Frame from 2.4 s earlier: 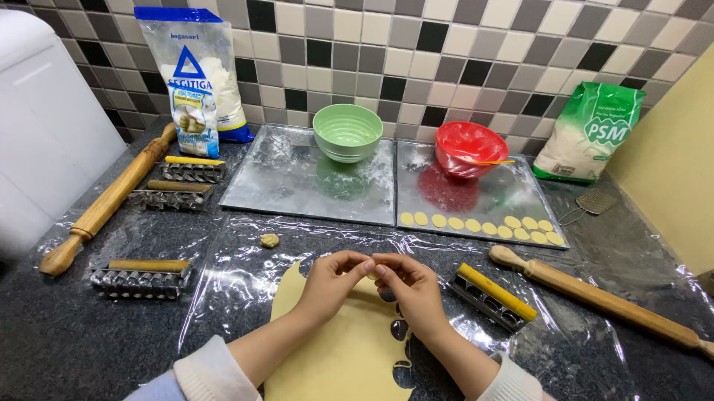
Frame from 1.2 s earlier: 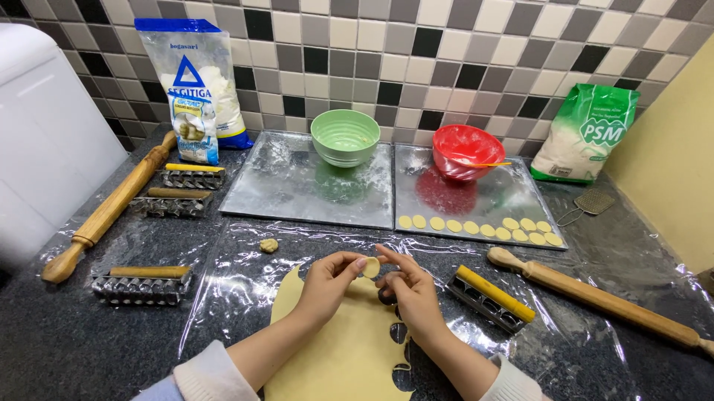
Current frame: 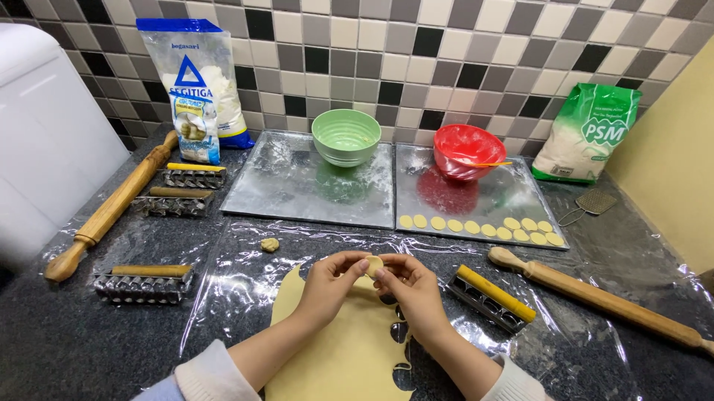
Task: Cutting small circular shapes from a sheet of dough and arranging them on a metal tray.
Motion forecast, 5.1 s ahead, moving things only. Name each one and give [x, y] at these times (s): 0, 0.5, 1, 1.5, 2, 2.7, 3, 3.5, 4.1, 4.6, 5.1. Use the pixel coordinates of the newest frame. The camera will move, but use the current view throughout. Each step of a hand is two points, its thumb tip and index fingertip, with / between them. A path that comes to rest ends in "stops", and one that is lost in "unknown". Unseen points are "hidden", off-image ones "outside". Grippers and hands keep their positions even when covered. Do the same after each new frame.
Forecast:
small round dough cutout: [374, 265] [297, 226] [379, 290] [375, 277] [373, 276] [365, 283] [398, 258] [510, 208] [501, 212] [500, 214] [498, 217]
left hand: [365, 263]/[371, 257] [292, 224]/[294, 222] [366, 292]/[370, 283] [362, 284]/[360, 286] [364, 279]/[363, 279] [361, 275]/[362, 283] [356, 269]/[360, 269] [353, 270]/[360, 268] [355, 273]/[361, 268] stops
right hand: [377, 272]/[378, 260] [382, 267]/[380, 255] [368, 279]/[369, 274] [369, 281]/[367, 271] [380, 271]/[371, 261] [367, 284]/[365, 280] [394, 260]/[392, 256] [507, 208]/[509, 205] [499, 212]/[501, 210] [501, 215]/[499, 213] [523, 221]/[498, 214]

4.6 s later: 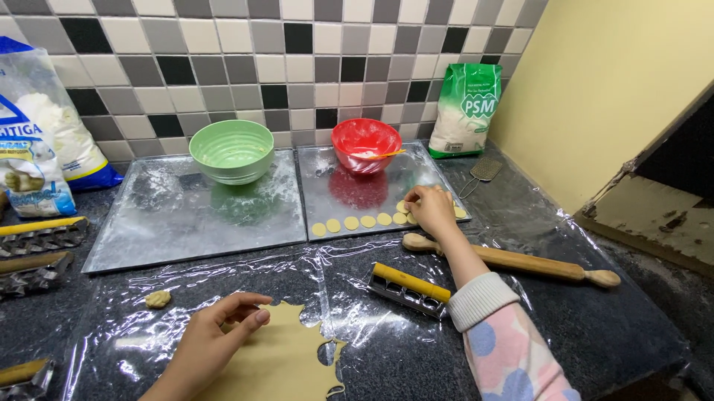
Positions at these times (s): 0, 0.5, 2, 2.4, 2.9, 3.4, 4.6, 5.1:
yellow-handled metal dough cutter: [409, 290] [409, 290] [340, 333] stops
left hand: [265, 315]/[272, 304] [266, 315]/[273, 304] [257, 305]/[261, 313] [256, 305]/[261, 314] [256, 304]/[261, 312] [254, 301]/[261, 312] [259, 305]/[265, 313] [260, 306]/[267, 315]
right hand: [408, 204]/[406, 203] [428, 206]/[405, 204] [326, 336]/[314, 318] [325, 338]/[311, 320] [326, 341]/[314, 324] [321, 341]/[315, 325] [327, 339]/[316, 325] [328, 338]/[315, 324]

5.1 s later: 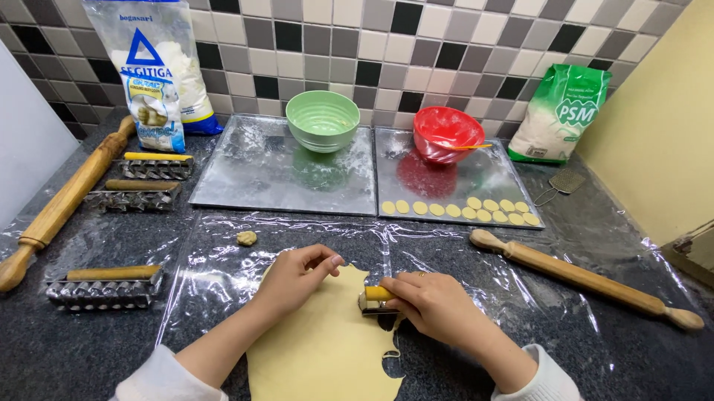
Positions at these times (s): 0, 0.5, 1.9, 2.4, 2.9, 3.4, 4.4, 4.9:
yellow-handled metal dough cutter: [397, 301] [446, 254] stops
left hand: [338, 258]/[340, 268] [335, 258]/[339, 263] [343, 262]/[343, 272] [358, 292]/[354, 294] [378, 304]/[366, 308] [382, 303]/[371, 301] stops
right hand: [392, 301]/[382, 286] [434, 246]/[429, 233] [368, 302]/[369, 285] [376, 297]/[371, 279] [374, 288]/[372, 280] [379, 291]/[372, 279] [386, 292]/[376, 292] [377, 303]/[378, 301]

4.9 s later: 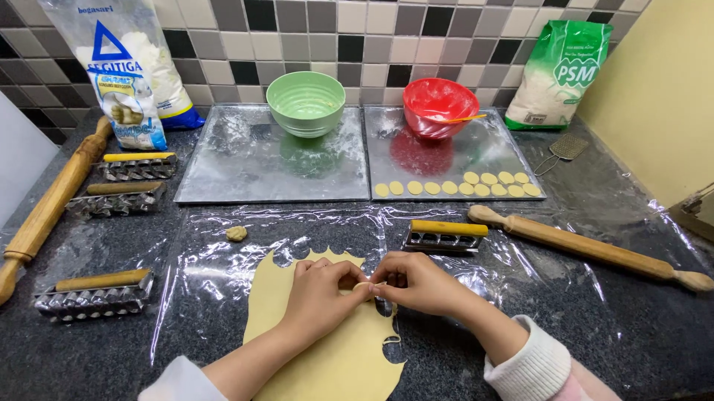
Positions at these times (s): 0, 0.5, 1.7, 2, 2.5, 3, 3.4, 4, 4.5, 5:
small round dough cutout: [366, 290] [365, 291] [362, 290] [361, 290] [359, 290] [360, 290] [359, 288] [359, 287] [346, 257] [344, 253]
left hand: [375, 287]/[365, 288] [371, 285]/[364, 289] [371, 282]/[369, 293] [373, 282]/[369, 291] [368, 284]/[367, 290] [369, 289]/[369, 288] [372, 285]/[367, 289] [374, 285]/[368, 287] [345, 257]/[344, 243] [339, 259]/[331, 255]
right hand: [370, 291]/[372, 289] [377, 294]/[381, 292] [378, 293]/[380, 291] [374, 292]/[366, 282] [377, 296]/[379, 294] [370, 296]/[376, 295] [375, 298]/[377, 294] [372, 297]/[373, 296] [354, 251]/[351, 238] [352, 264]/[353, 236]

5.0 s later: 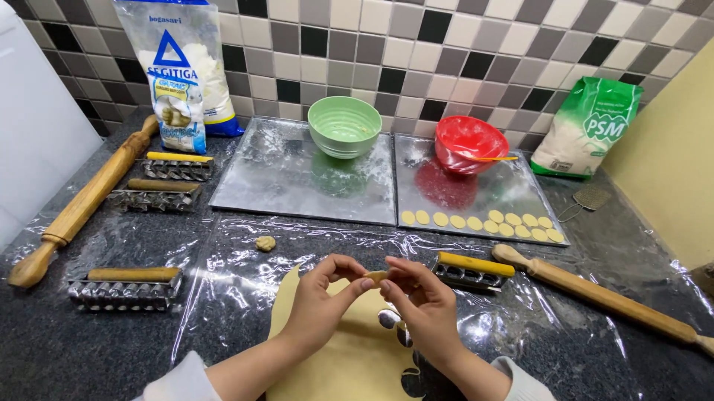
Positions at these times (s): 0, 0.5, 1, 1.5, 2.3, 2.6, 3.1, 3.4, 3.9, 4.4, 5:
small round dough cutout: [376, 276] [376, 283] [377, 285] [377, 287] [377, 288] [379, 290] [380, 292] [381, 294] [375, 295] [376, 286] [367, 279]
left hand: [371, 281]/[363, 276] [371, 285]/[363, 280] [371, 287]/[363, 280] [371, 286]/[365, 280] [371, 287]/[365, 279] [374, 290]/[366, 280] [376, 294]/[362, 270] [377, 296]/[363, 270] [371, 285]/[371, 286] [366, 279]/[367, 261] [369, 283]/[372, 279]
right hand: [383, 288]/[387, 261] [386, 292]/[384, 268] [389, 291]/[389, 269] [400, 282]/[394, 270] [390, 292]/[381, 273] [391, 292]/[383, 268] [387, 296]/[370, 284] [387, 301]/[371, 281] [384, 289]/[378, 286] [388, 282]/[384, 280] [390, 293]/[374, 274]

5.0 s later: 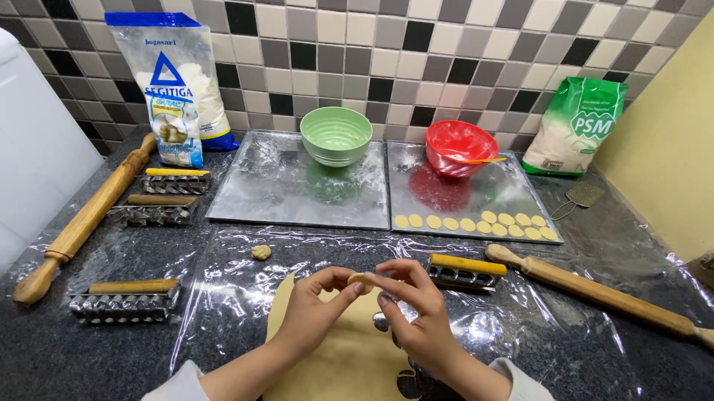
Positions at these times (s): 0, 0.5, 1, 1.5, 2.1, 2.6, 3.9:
right hand: [382, 296]/[366, 277] [380, 299]/[366, 270] [381, 300]/[366, 270] [386, 291]/[378, 258] [376, 291]/[374, 291] [386, 298]/[370, 274] [378, 294]/[375, 281]

